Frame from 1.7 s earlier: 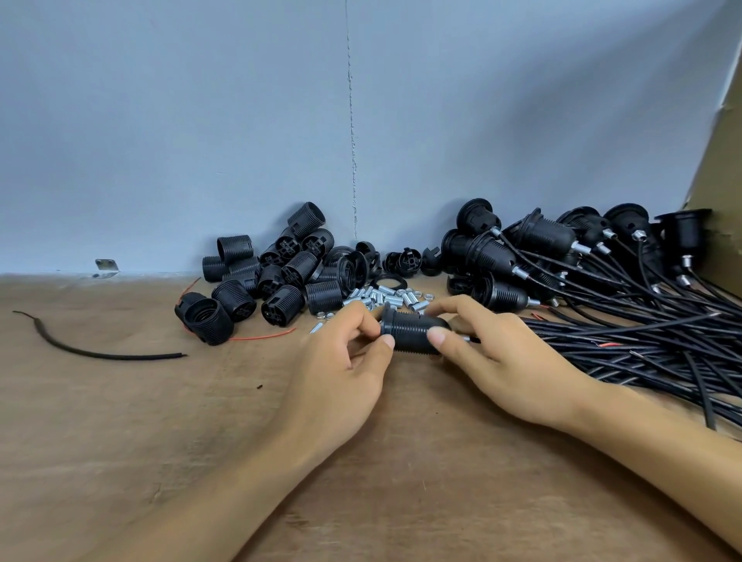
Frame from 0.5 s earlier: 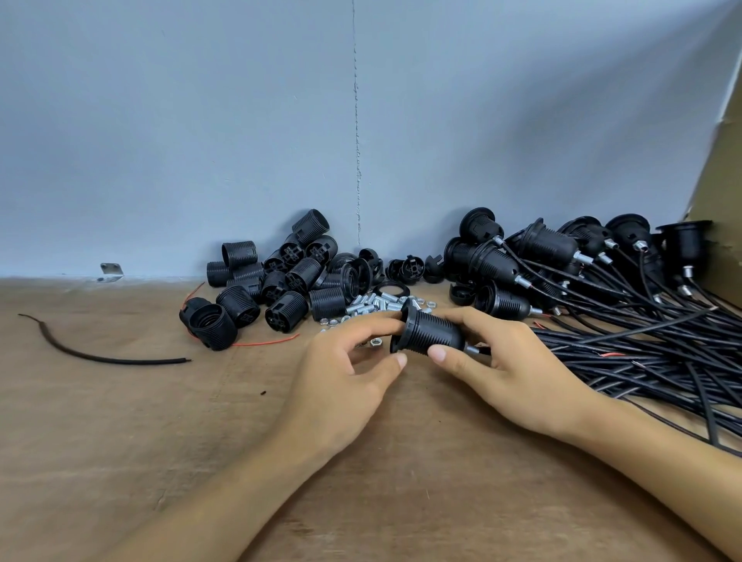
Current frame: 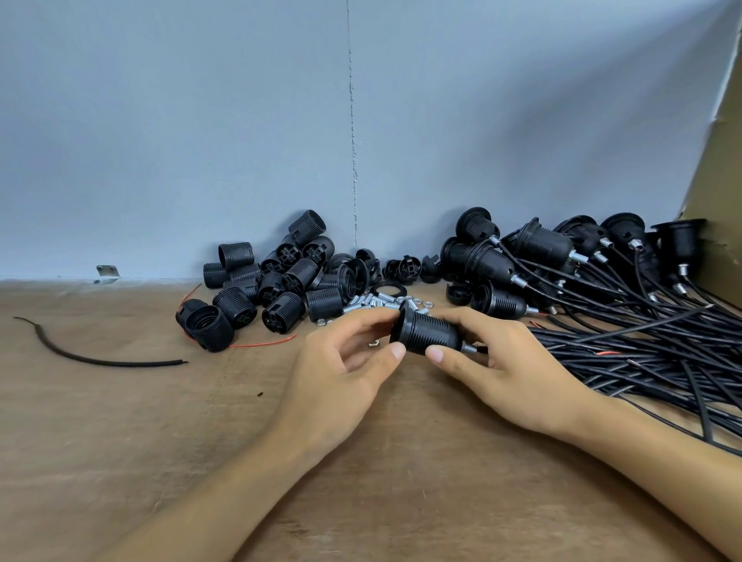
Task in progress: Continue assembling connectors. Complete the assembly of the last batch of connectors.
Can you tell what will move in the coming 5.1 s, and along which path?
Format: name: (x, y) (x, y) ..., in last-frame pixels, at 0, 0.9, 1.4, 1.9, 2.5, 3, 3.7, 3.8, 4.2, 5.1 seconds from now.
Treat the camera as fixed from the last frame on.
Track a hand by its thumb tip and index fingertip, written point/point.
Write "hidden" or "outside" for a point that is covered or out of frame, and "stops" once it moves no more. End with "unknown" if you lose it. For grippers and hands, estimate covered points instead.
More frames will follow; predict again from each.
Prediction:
black lamp socket with ring and cable: (425, 331) (427, 337) (428, 340) (429, 345) (434, 326) (426, 253) (506, 200) (505, 201) (504, 202) (510, 204)
left hand: (398, 353)/(405, 318) (346, 370)/(390, 321) (351, 367)/(399, 294) (341, 366)/(393, 316) (342, 356)/(389, 339) (351, 360)/(396, 350) (359, 363)/(402, 356) (358, 363)/(402, 357) (361, 363)/(403, 360) (364, 369)/(400, 364)
right hand: (432, 348)/(424, 321) (432, 355)/(425, 331) (429, 358)/(423, 333) (429, 359)/(424, 335) (432, 348)/(429, 305) (433, 275)/(435, 230) (490, 222)/(516, 184) (486, 224)/(515, 187) (480, 228)/(510, 194) (382, 299)/(379, 266)

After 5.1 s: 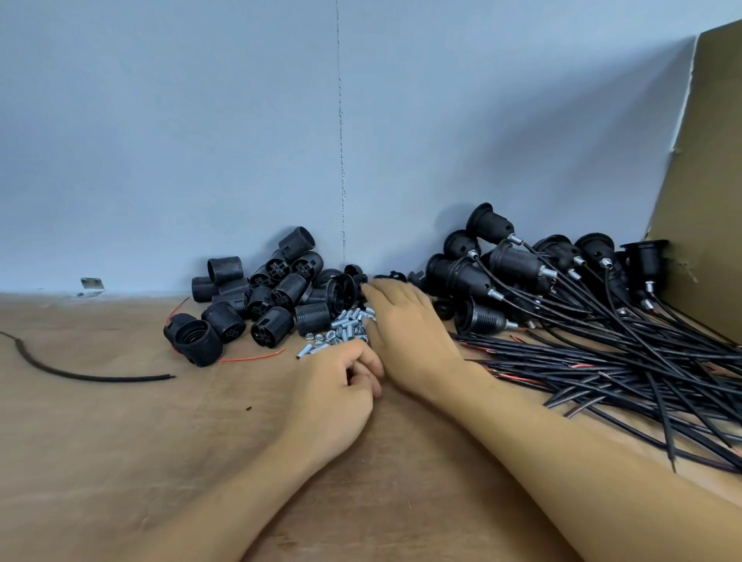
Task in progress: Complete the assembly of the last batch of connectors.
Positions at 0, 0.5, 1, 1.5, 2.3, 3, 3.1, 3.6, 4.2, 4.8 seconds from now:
silver threaded tube: hidden hidden hidden hidden (391, 364) (385, 335) (380, 339) (377, 344) stops
small silver hex nut: hidden (321, 358) (323, 359) hidden hidden (362, 344) stops
left hand: (350, 382)/(384, 378) (322, 367)/(328, 339) (333, 356)/(337, 336) (358, 356)/(362, 344) (384, 379)/(385, 385) (353, 334)/(370, 333) (353, 334)/(368, 330) (364, 343)/(370, 340) (366, 344)/(371, 342) (360, 347)/(368, 343)
right hand: (367, 314)/(364, 282) (361, 327)/(354, 321) (362, 332)/(352, 325) (359, 337)/(367, 334) (386, 367)/(384, 360) (384, 346)/(382, 335) (381, 349)/(377, 338) (377, 353)/(378, 344) stops

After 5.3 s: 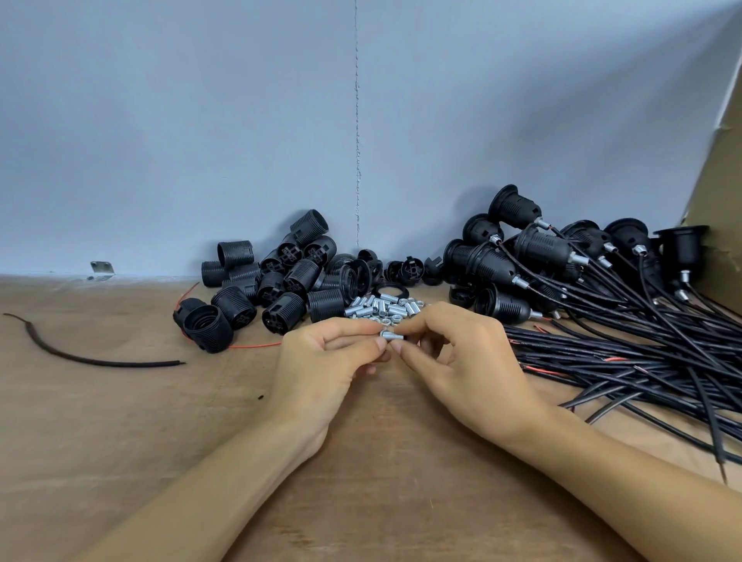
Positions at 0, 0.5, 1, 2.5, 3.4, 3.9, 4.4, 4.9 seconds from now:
left hand: (384, 347)/(382, 330) (381, 343)/(383, 323) (381, 339)/(386, 323) (386, 334)/(392, 318) (384, 332)/(391, 336) (381, 333)/(391, 337) (381, 335)/(389, 331) (390, 347)/(393, 330)
right hand: (399, 344)/(398, 338) (394, 346)/(394, 339) (395, 337)/(396, 330) (397, 331)/(396, 329) (398, 334)/(398, 332) (396, 335)/(395, 328) (397, 338)/(394, 327) (396, 320)/(401, 342)

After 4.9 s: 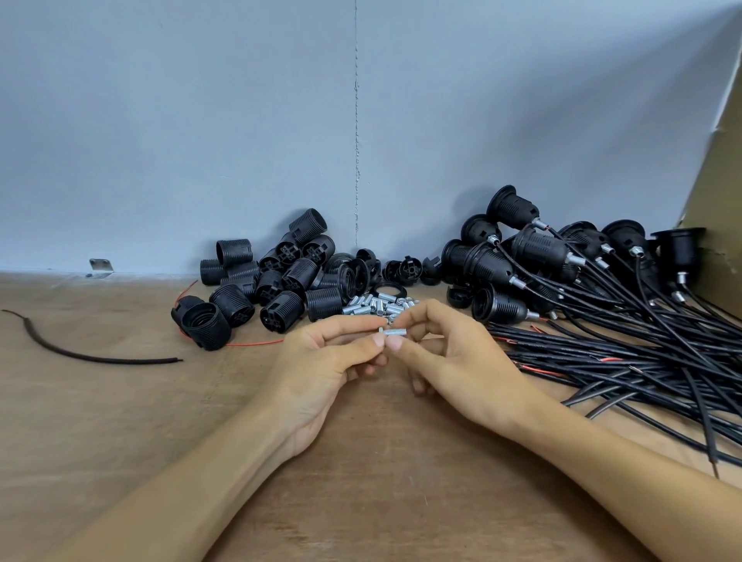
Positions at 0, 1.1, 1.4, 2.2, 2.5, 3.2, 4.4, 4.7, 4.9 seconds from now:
small silver hex nut: (381, 333) (388, 327) (392, 323) (394, 326) (393, 328) (388, 329) (393, 333) stops
black plastic socket cap: (409, 269) (409, 269) (409, 269) (409, 269) (409, 269) (409, 269) (393, 277) (396, 274) (407, 267)
left hand: (387, 345)/(390, 328) (394, 358)/(386, 324) (389, 355)/(387, 325) (394, 367)/(390, 331) (401, 354)/(394, 326) (380, 338)/(384, 328) (387, 342)/(383, 335) (382, 345)/(385, 336) (383, 347)/(387, 338)
right hand: (393, 318)/(398, 340) (399, 321)/(406, 343) (401, 315)/(411, 343) (403, 314)/(410, 345) (402, 314)/(412, 347) (402, 291)/(401, 291) (386, 283)/(391, 265) (393, 271)/(409, 251) (413, 259)/(412, 270)

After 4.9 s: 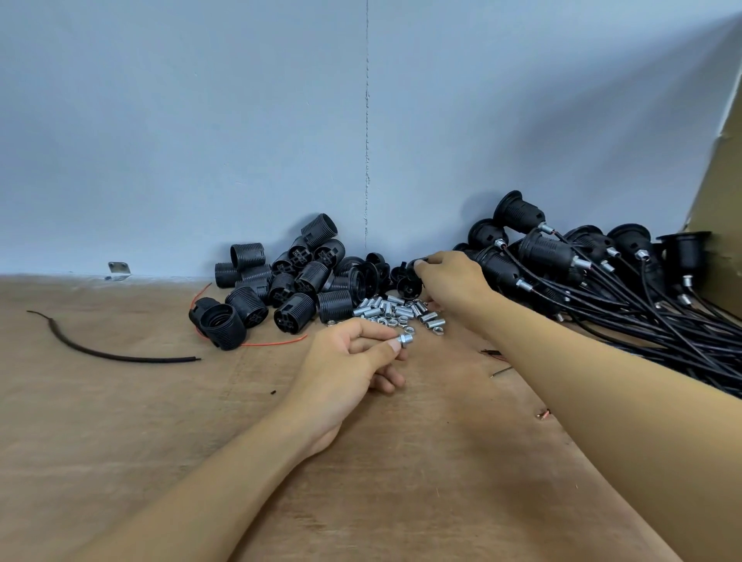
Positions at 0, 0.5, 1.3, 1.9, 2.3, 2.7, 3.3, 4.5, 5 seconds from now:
black plastic socket cap: (416, 270) (426, 271) (419, 331) (419, 340) (416, 339) (429, 345) (428, 344) (416, 333) (417, 340)
left hand: (394, 348)/(398, 339) (396, 349)/(398, 339) (383, 330)/(388, 330) (390, 339)/(391, 338) (390, 343)/(390, 338) (401, 350)/(400, 341) (399, 349)/(401, 342) (392, 345)/(397, 340) (394, 343)/(400, 340)
right hand: (422, 262)/(421, 272) (426, 270)/(419, 269) (426, 323)/(407, 315) (425, 342)/(412, 321) (425, 342)/(412, 322) (434, 317)/(428, 357) (445, 308)/(415, 336) (439, 323)/(408, 353) (429, 340)/(409, 353)

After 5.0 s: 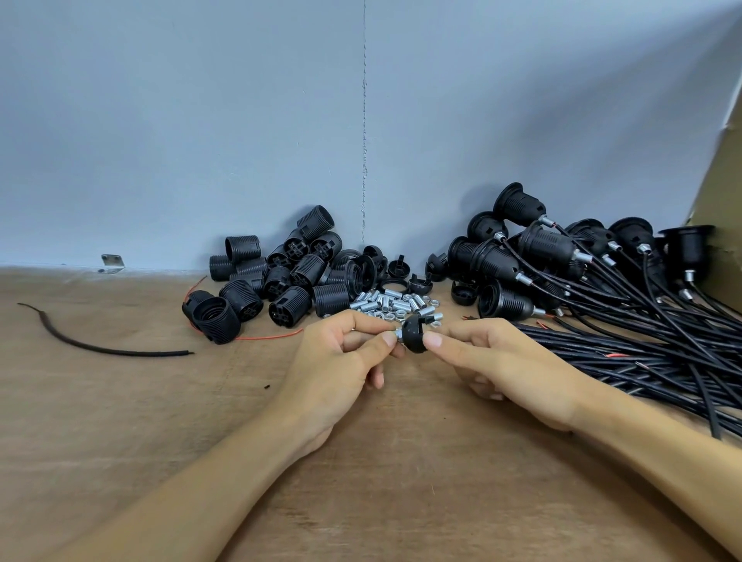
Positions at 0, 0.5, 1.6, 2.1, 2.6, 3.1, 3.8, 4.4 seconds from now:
silver threaded tube: (398, 335) (404, 339) (407, 345) (410, 349) (397, 360) (396, 363) hidden hidden
small silver hex nut: (399, 335) (407, 339) (410, 345) (412, 349) (402, 357) hidden hidden hidden
black plastic socket cap: (413, 334) (420, 339) (422, 345) (427, 351) (415, 347) (416, 356) (414, 352) (403, 342)
black cable with stripped ends: hidden hidden hidden hidden hidden hidden (480, 322) (476, 353)
left hand: (390, 337)/(396, 334) (398, 345)/(399, 342) (399, 346)/(402, 345) (401, 348)/(403, 353) (431, 372)/(430, 329) (432, 383)/(431, 336) (419, 379)/(420, 340) (411, 365)/(408, 325)
right hand: (425, 333)/(405, 347) (428, 321)/(422, 351) (416, 338)/(413, 358) (420, 331)/(425, 370) (418, 330)/(406, 340) (495, 358)/(491, 351) (476, 306)/(480, 308) (436, 347)/(435, 350)

